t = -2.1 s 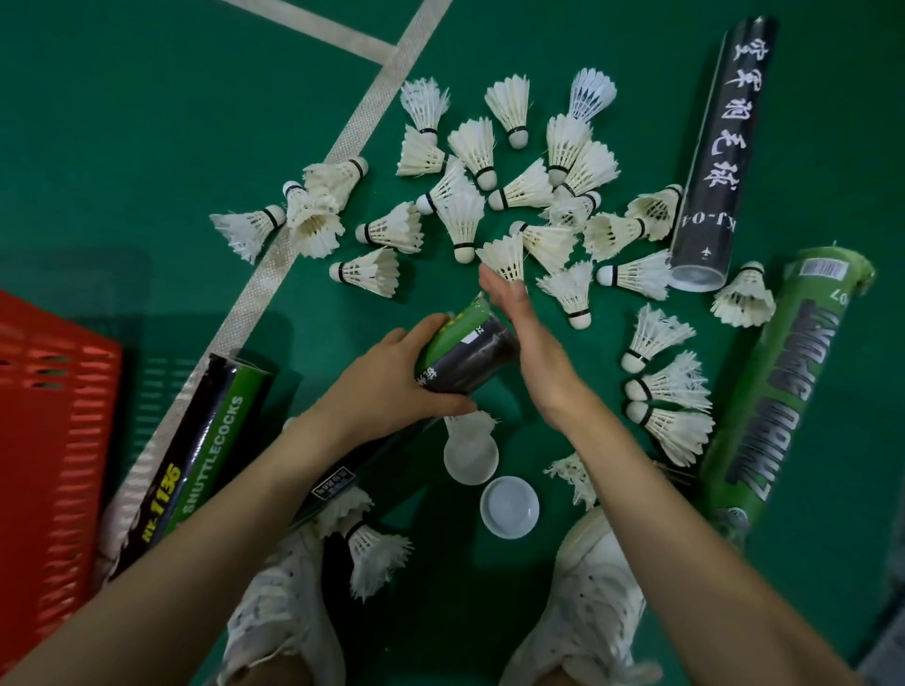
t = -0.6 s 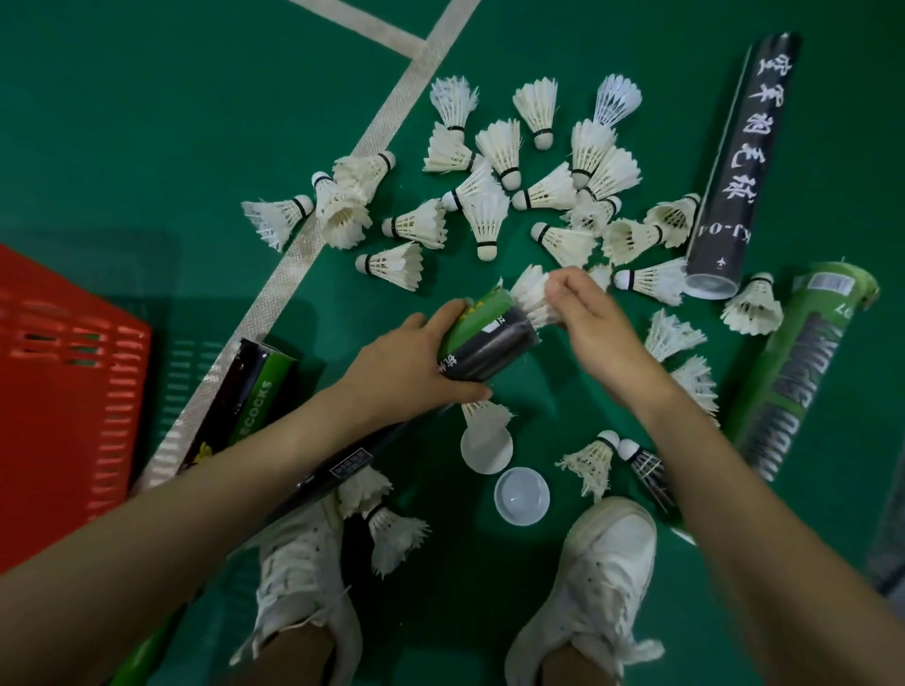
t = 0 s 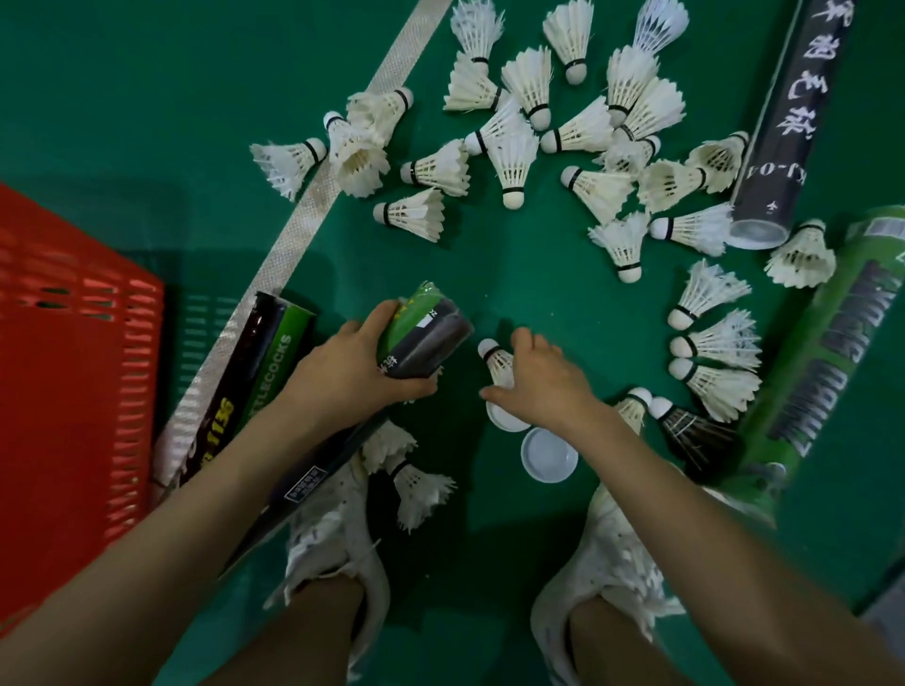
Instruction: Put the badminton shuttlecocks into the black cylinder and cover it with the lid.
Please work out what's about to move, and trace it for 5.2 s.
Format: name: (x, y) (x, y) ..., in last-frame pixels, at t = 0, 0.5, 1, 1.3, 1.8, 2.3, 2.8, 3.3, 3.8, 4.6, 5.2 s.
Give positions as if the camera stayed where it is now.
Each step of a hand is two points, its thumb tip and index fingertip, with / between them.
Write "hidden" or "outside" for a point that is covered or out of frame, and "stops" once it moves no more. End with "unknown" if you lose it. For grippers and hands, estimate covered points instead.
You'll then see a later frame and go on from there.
black and green shuttlecock tube: (337, 446) (360, 443) (376, 447) (327, 440) (299, 454) (327, 452) (355, 454) (338, 446) (268, 472) (290, 480) (320, 473)
white feather shuttlecock: (501, 366) (550, 309) hidden hidden hidden hidden hidden hidden hidden hidden hidden
white feather shuttlecock: (424, 380) (424, 380) (424, 380) (424, 380) (406, 379) (550, 272) (489, 284) hidden hidden hidden hidden
white feather shuttlecock: (387, 444) (387, 444) (387, 444) (387, 444) (387, 444) (387, 444) (387, 444) (387, 444) (387, 444) (466, 297) (451, 313)
left hand: (439, 382)/(399, 293) (464, 394)/(436, 300) (492, 410)/(470, 307) (433, 365)/(383, 279) (401, 365)/(345, 292) (430, 384)/(389, 297) (459, 395)/(425, 299) (448, 377)/(406, 281) (366, 385)/(309, 306) (394, 402)/(347, 312) (433, 412)/(398, 304)
right hand: (481, 385)/(513, 343) (555, 300)/(550, 284) (510, 285)/(477, 276) (478, 325)/(484, 314) (427, 369)/(411, 347) (574, 284)/(572, 260) (524, 233)/(478, 228) (451, 271)/(420, 251) (379, 440)/(400, 397) (478, 289)/(471, 279) (445, 238)/(395, 249)

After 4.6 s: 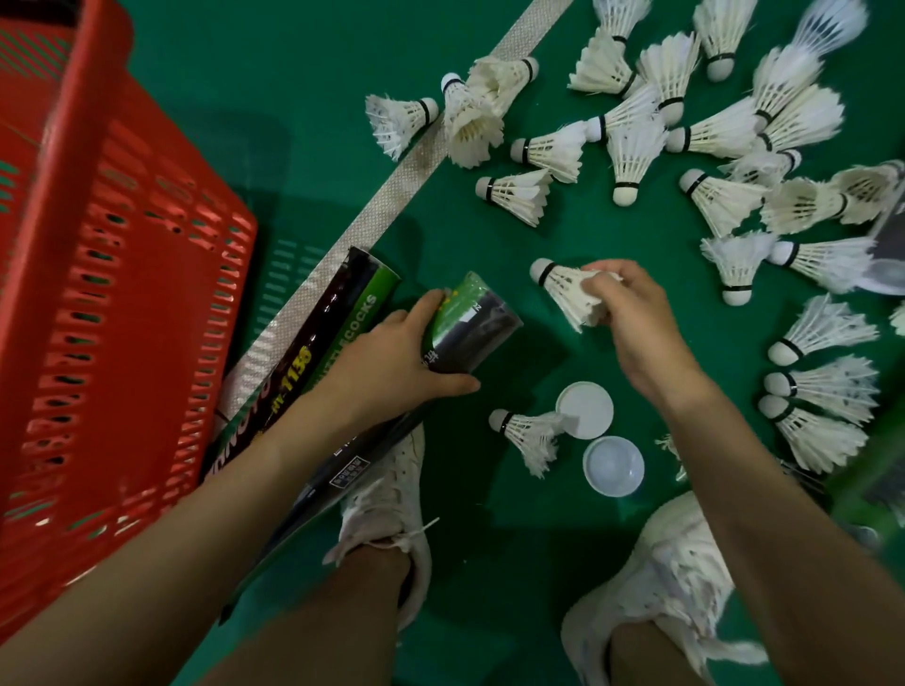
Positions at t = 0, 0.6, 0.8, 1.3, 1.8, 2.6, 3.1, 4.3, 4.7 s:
black and green shuttlecock tube: (365, 441) (402, 442) (393, 442) (283, 441) (292, 449) (475, 360) (486, 352) (469, 345) (473, 349)
white feather shuttlecock: (406, 356) (406, 356) (406, 356) (406, 356) (425, 381) (722, 234) hidden hidden hidden
white feather shuttlecock: (632, 161) (632, 161) (632, 161) (632, 161) (632, 161) (632, 161) (632, 161) (700, 152) (657, 192)
left hand: (480, 384)/(442, 283) (529, 403)/(503, 284) (521, 397)/(492, 281) (383, 341)/(315, 301) (399, 357)/(337, 316) (616, 308)/(576, 225) (654, 288)/(609, 200) (591, 286)/(552, 209) (612, 283)/(569, 203)
right hand: (582, 284)/(578, 272) (599, 223)/(518, 227) (546, 238)/(486, 229) (419, 358)/(432, 323) (451, 371)/(424, 338) (756, 184)/(735, 187) (748, 151)/(655, 188) (742, 119)/(744, 137) (702, 129)/(678, 114)

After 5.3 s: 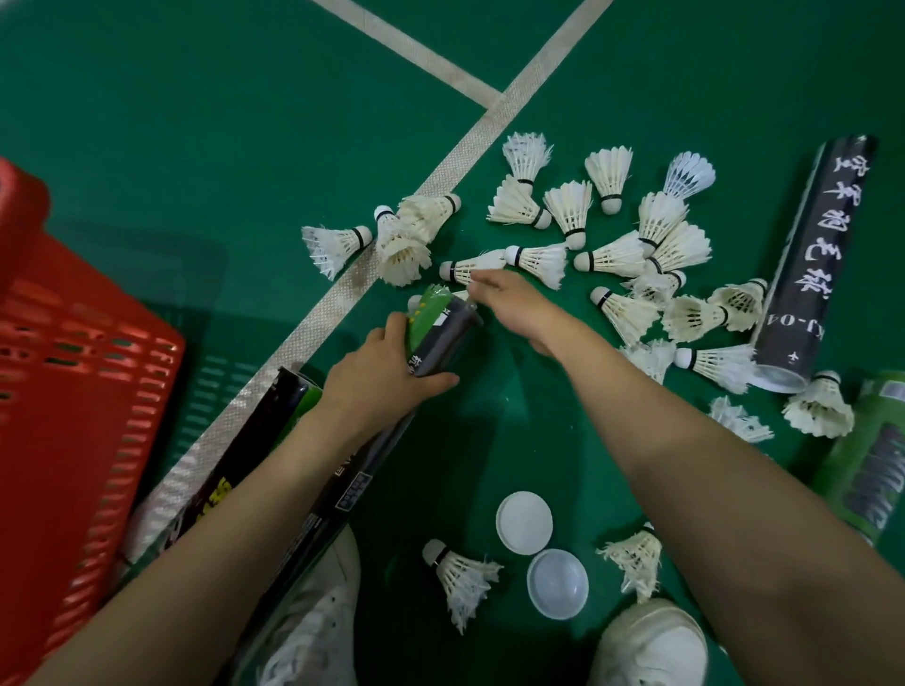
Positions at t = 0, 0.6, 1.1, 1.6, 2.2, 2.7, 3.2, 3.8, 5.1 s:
black and green shuttlecock tube: (351, 470) (368, 469) (377, 472) (331, 466) (371, 475) (413, 441) (410, 427) (428, 438) (330, 549)
white feather shuttlecock: (461, 579) (461, 579) (461, 579) (461, 579) (461, 579) (461, 579) (461, 579) (461, 579) (488, 505)
white feather shuttlecock: (475, 270) (518, 286) (507, 300) hidden hidden hidden hidden hidden hidden
white feather shuttlecock: (421, 301) (421, 301) (421, 301) (453, 321) (527, 300) hidden hidden hidden hidden
white feather shuttlecock: (539, 262) (539, 262) (539, 262) (539, 262) (539, 262) (539, 262) (544, 253) (575, 310) hidden
left hand: (459, 373)/(406, 325) (485, 387)/(437, 312) (495, 392)/(450, 322) (432, 362)/(377, 320) (489, 402)/(445, 328) (535, 374)/(491, 308) (518, 363)/(471, 304) (541, 388)/(502, 319) (450, 503)/(412, 423)
right hand: (469, 286)/(467, 274) (539, 287)/(531, 248) (529, 270)/(519, 241) (453, 298)/(440, 300) (548, 291)/(541, 260) (548, 253)/(524, 252) (536, 267)/(529, 261) (579, 285)/(573, 268) (472, 508)/(488, 472)

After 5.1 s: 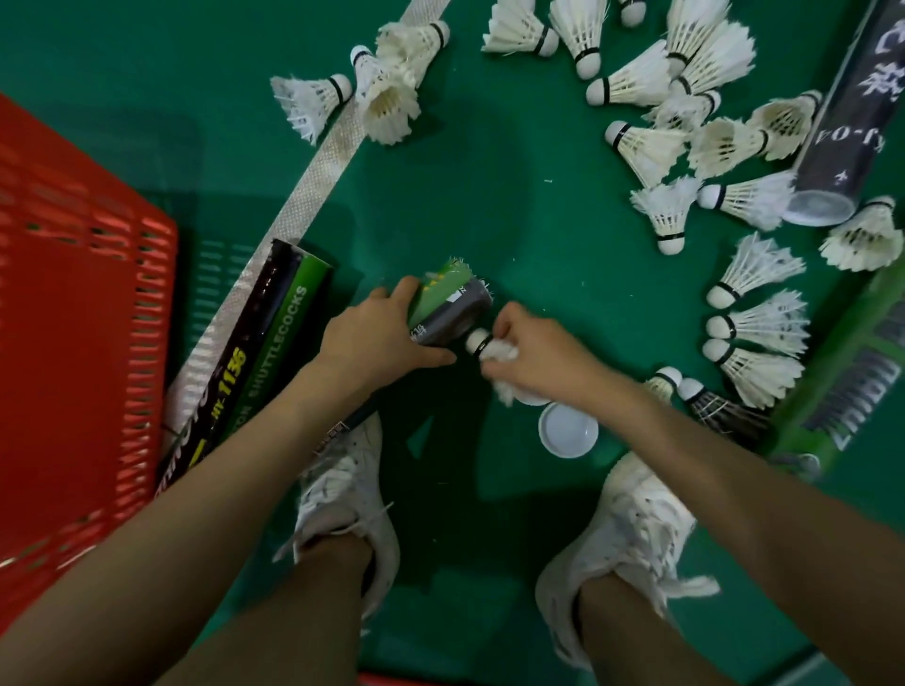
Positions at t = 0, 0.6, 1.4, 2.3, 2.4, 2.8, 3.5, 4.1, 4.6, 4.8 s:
black and green shuttlecock tube: (346, 403) (414, 373) (423, 360) hidden hidden hidden (693, 177) outside (408, 322) (389, 357)
white feather shuttlecock: (496, 359) (594, 257) (569, 248) outside hidden outside outside outside hidden hidden
left hand: (457, 356)/(414, 286) (529, 348)/(503, 255) (541, 331)/(511, 241) outside unknown
right hand: (480, 362)/(495, 330) (580, 161)/(536, 213) (584, 157)/(566, 176) unknown

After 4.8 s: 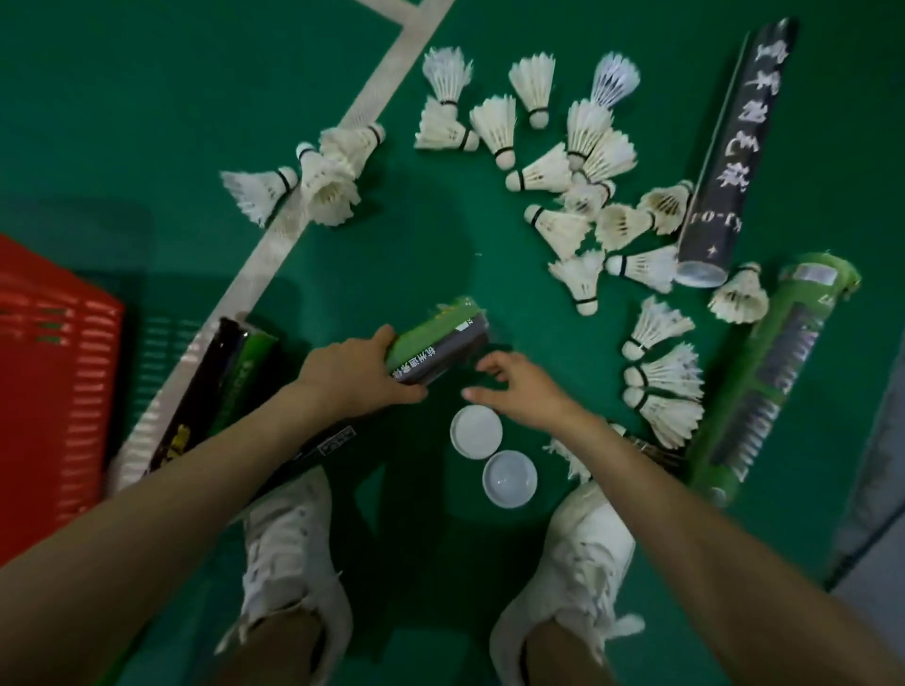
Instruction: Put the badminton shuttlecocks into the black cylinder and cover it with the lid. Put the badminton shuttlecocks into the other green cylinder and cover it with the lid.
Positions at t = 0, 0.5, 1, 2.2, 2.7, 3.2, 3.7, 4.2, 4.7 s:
black and green shuttlecock tube: (332, 427) (323, 442) (349, 433) (365, 445) (272, 465) (277, 438) (268, 424) stops
green shuttlecock tube with black stripe: (771, 385) (771, 385) (771, 385) (771, 385) (771, 385) (771, 385) (771, 385) (764, 401) (780, 336)
white round lid: (475, 431) (490, 382) (518, 334) hidden hidden hidden hidden hidden hidden
left hand: (428, 388)/(389, 337) (421, 402)/(376, 356) (450, 418)/(417, 360) (465, 423)/(423, 375) (353, 360)/(282, 315) (322, 397)/(296, 344) (520, 331)/(516, 300) (649, 439)/(655, 393) (704, 372)/(693, 385)
right hand: (461, 396)/(476, 373) (472, 390)/(494, 349) (511, 317)/(485, 296) (504, 307)/(482, 299) (347, 339)/(373, 283) (334, 357)/(344, 307) (576, 307)/(591, 283) (717, 402)/(804, 374) (754, 319)/(776, 321)

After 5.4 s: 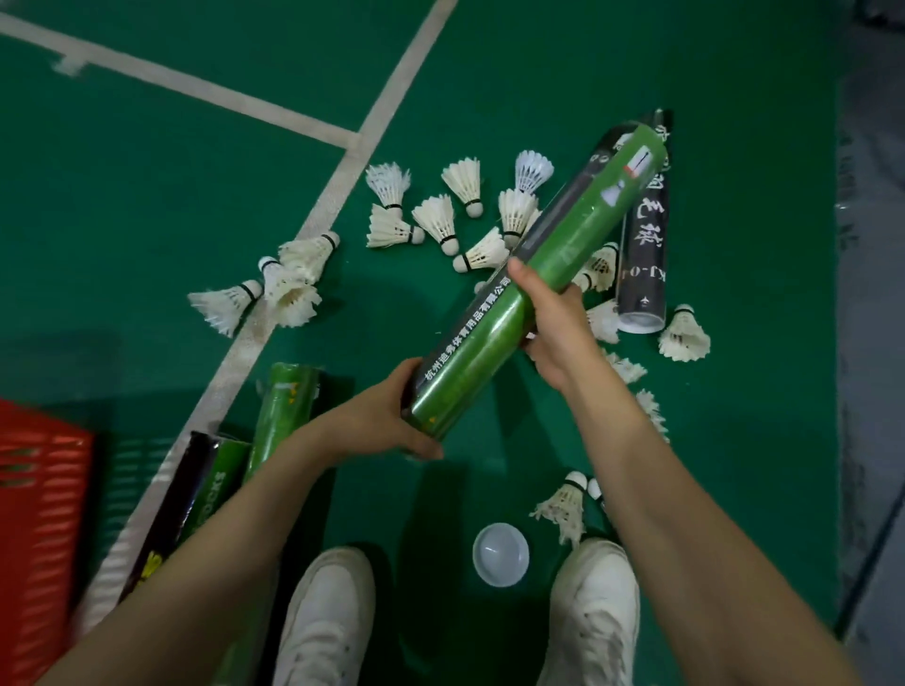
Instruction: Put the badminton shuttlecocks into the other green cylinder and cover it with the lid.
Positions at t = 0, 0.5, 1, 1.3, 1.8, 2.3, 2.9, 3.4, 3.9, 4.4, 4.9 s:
green shuttlecock tube with black stripe: (537, 280) (411, 387) (373, 468) (346, 537) (400, 540) (411, 511) (431, 499) (436, 492) (437, 492) (432, 473) (427, 459)
white feather shuttlecock: (563, 506) (563, 506) (563, 506) (563, 506) (563, 506) (553, 528) (595, 397) hidden hidden hidden hidden
white feather shuttlecock: (624, 369) (624, 369) (624, 369) (624, 369) (624, 369) (624, 369) (624, 369) (624, 369) (606, 373) (589, 317) hidden
left hand: (447, 456)/(441, 369) (414, 448)/(405, 362) (456, 445)/(429, 388) (421, 508)/(389, 459) (459, 525)/(423, 472) (471, 498)/(429, 446) (487, 494)/(451, 438) (496, 515)/(478, 436) (499, 491)/(469, 414) (484, 468)/(449, 403) (492, 459)/(458, 390)
right hand: (504, 261)/(538, 273) (498, 245)/(526, 215) (517, 306)/(501, 323) (492, 493)/(504, 471) (562, 488)/(562, 450) (537, 497)/(564, 469) (585, 369)/(582, 360) (590, 328)/(549, 352) (594, 384)/(621, 338) (608, 313)/(608, 315) (565, 320)/(544, 317)

